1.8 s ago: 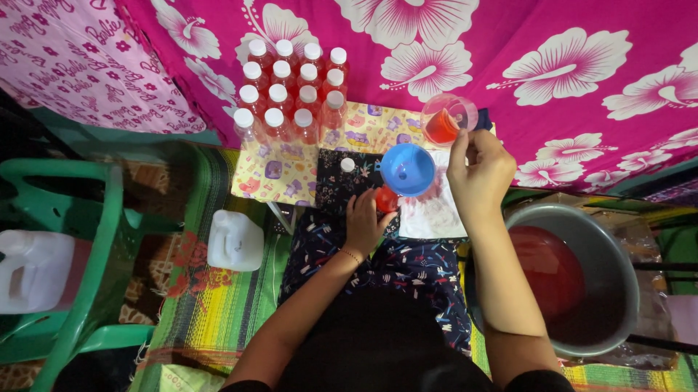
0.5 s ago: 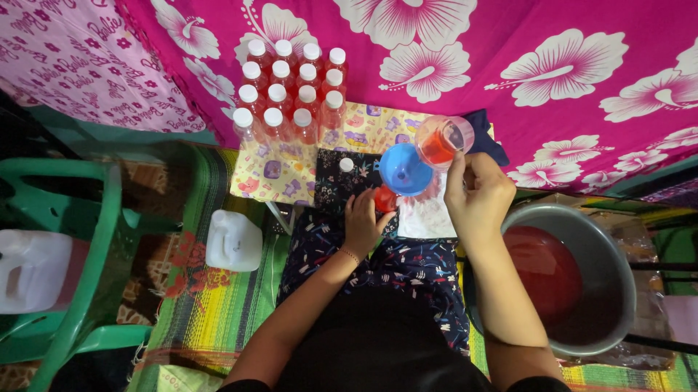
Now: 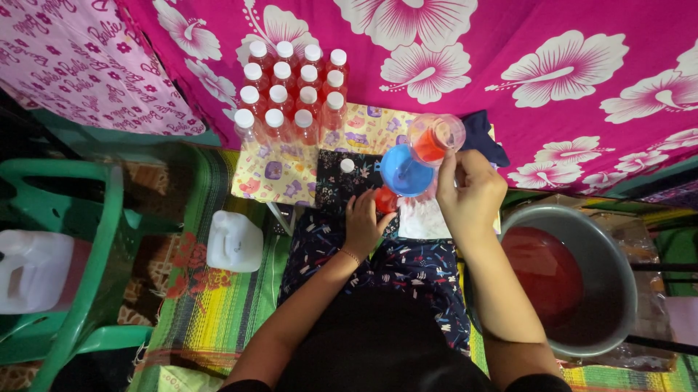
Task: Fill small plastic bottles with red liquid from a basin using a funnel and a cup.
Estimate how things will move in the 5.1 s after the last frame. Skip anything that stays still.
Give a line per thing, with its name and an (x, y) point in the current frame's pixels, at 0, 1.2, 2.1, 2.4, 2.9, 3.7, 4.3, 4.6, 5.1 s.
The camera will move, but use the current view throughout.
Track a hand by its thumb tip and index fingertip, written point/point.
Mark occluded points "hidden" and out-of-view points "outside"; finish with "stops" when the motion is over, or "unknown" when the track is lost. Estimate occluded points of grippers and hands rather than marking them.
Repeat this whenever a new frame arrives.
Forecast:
clear plastic measuring cup: (437, 138) (447, 122) (440, 138) (431, 133) (433, 127) (448, 138) (437, 151) (431, 146) (428, 143)
left hand: (397, 215)/(378, 192) (395, 213)/(377, 191) (395, 215)/(376, 192) (395, 216)/(376, 193) (395, 215)/(377, 194) (396, 215)/(377, 194) (401, 216)/(371, 181) (405, 206)/(369, 165) (386, 193)/(359, 163)
right hand: (452, 152)/(448, 170) (461, 136)/(456, 156) (454, 155)/(450, 173) (445, 147)/(441, 165) (447, 139)/(443, 160) (460, 153)/(458, 172) (448, 166)/(446, 184) (441, 164)/(439, 181) (439, 160)/(437, 176)

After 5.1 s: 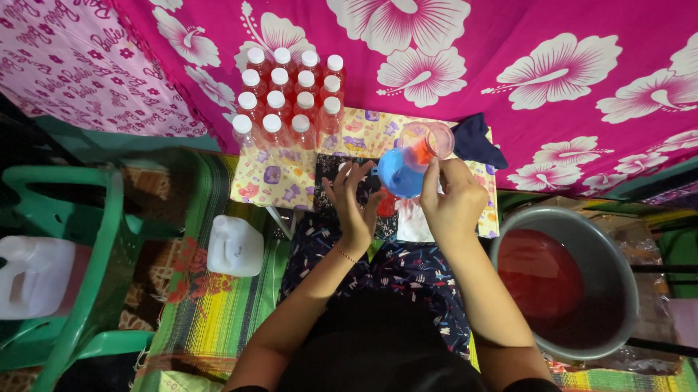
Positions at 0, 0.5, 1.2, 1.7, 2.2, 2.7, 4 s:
left hand: (385, 195)/(357, 165) (375, 184)/(366, 165) (399, 220)/(369, 177) (393, 220)/(377, 192) stops
right hand: (437, 162)/(435, 177) (433, 154)/(431, 170) (442, 157)/(440, 174) (442, 161)/(441, 179) (444, 163)/(441, 179) (440, 163)/(440, 180) (432, 147)/(432, 162)

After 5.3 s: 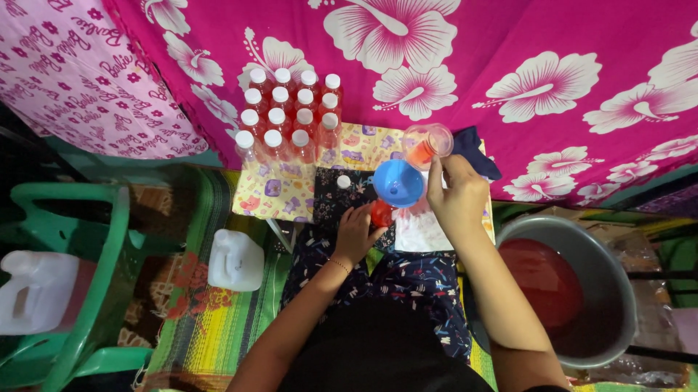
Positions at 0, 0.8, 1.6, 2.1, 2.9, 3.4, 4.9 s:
clear plastic measuring cup: (428, 146) (433, 154) (415, 158) (409, 148) (426, 155) (415, 163) (424, 167)
right hand: (436, 159)/(436, 173) (444, 171)/(443, 186) (426, 173)/(425, 186) (418, 163)/(420, 178) (435, 171)/(437, 186) (423, 182)/(425, 197) (430, 186)/(431, 201)

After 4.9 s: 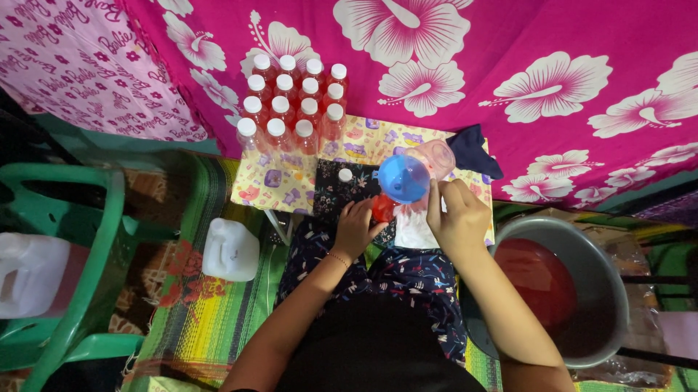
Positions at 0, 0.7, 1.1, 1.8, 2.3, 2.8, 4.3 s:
clear plastic measuring cup: (431, 162) (412, 148) (428, 152) (423, 153) (417, 161) (425, 150) (420, 163)
right hand: (437, 182)/(436, 197) (421, 170)/(424, 182) (434, 172)/(438, 183) (437, 176)/(438, 193) (434, 182)/(436, 190) (444, 173)/(445, 183) (429, 185)/(431, 192)

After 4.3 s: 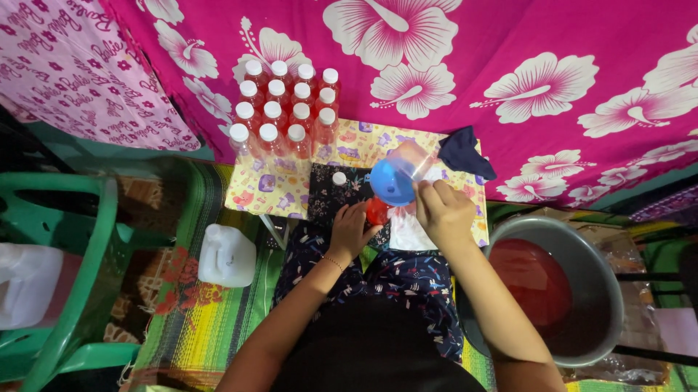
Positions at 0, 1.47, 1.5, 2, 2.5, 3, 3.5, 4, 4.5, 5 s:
clear plastic measuring cup: (411, 163) (535, 233) (529, 239) (519, 248) (506, 252) (505, 253) (503, 252) (501, 253) (500, 255) (492, 261)
right hand: (421, 186)/(423, 192) (540, 248)/(532, 253) (539, 251)/(532, 257) (528, 256)/(529, 258) (517, 256)/(520, 258) (514, 256)/(517, 264) (510, 258)/(512, 267) (506, 261)/(509, 264) (505, 263)/(508, 264) (500, 269)/(501, 271)

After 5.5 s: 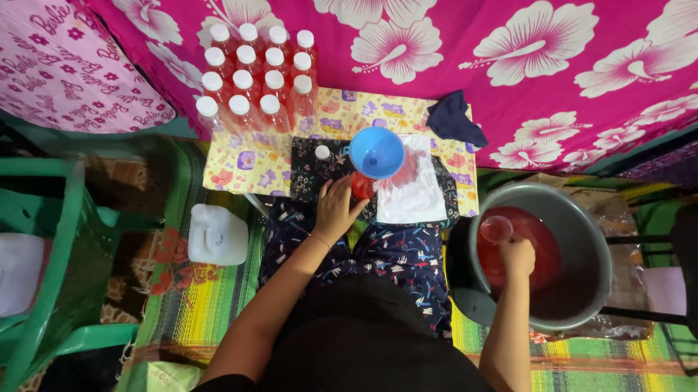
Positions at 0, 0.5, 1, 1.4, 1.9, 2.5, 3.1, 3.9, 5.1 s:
clear plastic measuring cup: (496, 230) (491, 233) (490, 233) (498, 235) (508, 242) (532, 238) (536, 235) (470, 158) (409, 140)
right hand: (506, 241)/(506, 240) (501, 241)/(504, 245) (498, 244)/(499, 242) (507, 249)/(509, 246) (519, 254)/(520, 253) (539, 254)/(537, 256) (542, 248)/(534, 253) (487, 177)/(478, 192) (429, 152)/(425, 172)

